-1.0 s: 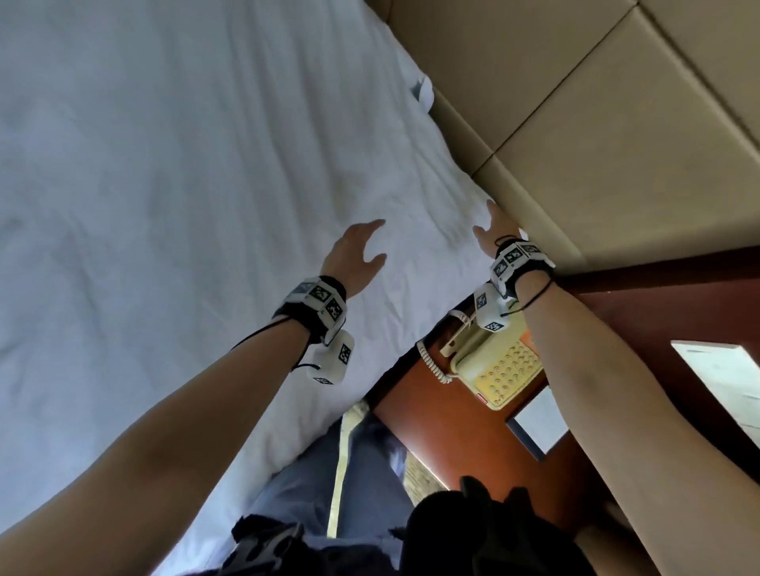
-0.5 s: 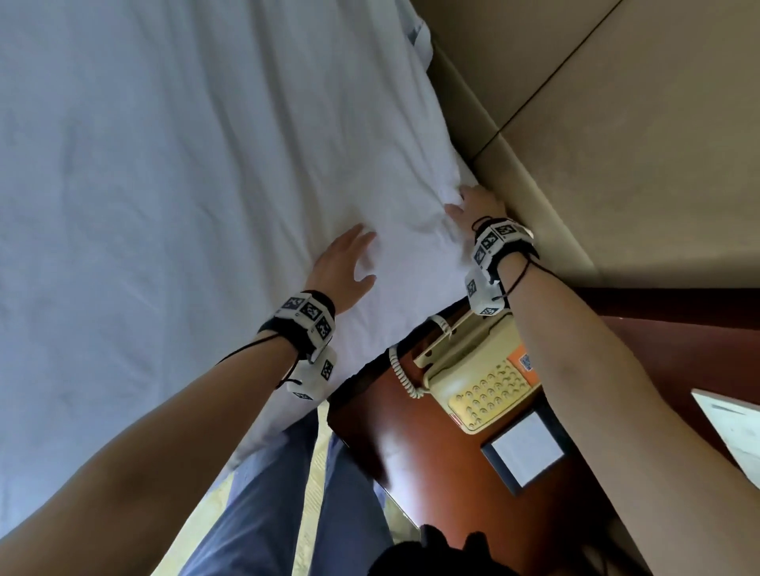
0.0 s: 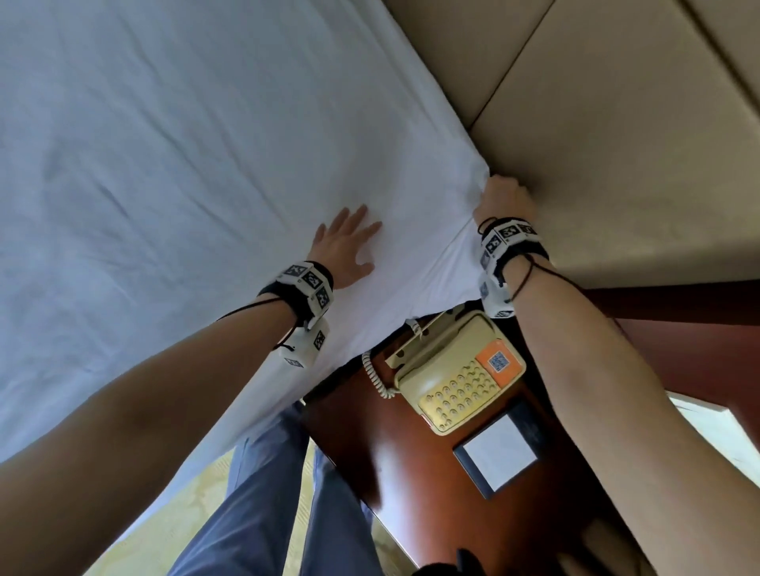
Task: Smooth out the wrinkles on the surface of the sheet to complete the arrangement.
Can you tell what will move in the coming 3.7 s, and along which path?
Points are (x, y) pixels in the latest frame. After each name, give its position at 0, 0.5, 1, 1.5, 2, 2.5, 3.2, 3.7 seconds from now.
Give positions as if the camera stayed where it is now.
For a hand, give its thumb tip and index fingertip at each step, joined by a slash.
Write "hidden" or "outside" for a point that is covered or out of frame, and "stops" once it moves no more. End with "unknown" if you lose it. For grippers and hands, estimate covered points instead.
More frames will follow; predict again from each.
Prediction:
white bed sheet: (208, 190) (200, 220) (57, 222) (57, 222) (57, 222) (103, 206) (143, 190) (162, 225)
left hand: (370, 263)/(377, 219) (335, 272)/(344, 239) (302, 281)/(303, 243) (15, 311)/outside outside (60, 209)/(4, 183) (277, 232)/(294, 201) (213, 317)/(196, 258)
right hand: (488, 200)/(492, 193) (451, 244)/(472, 228) (418, 233)/(443, 212) (187, 219)/(198, 163) (31, 236)/(6, 189) (100, 80)/(77, 37) (323, 89)/(340, 52) (281, 217)/(295, 175)

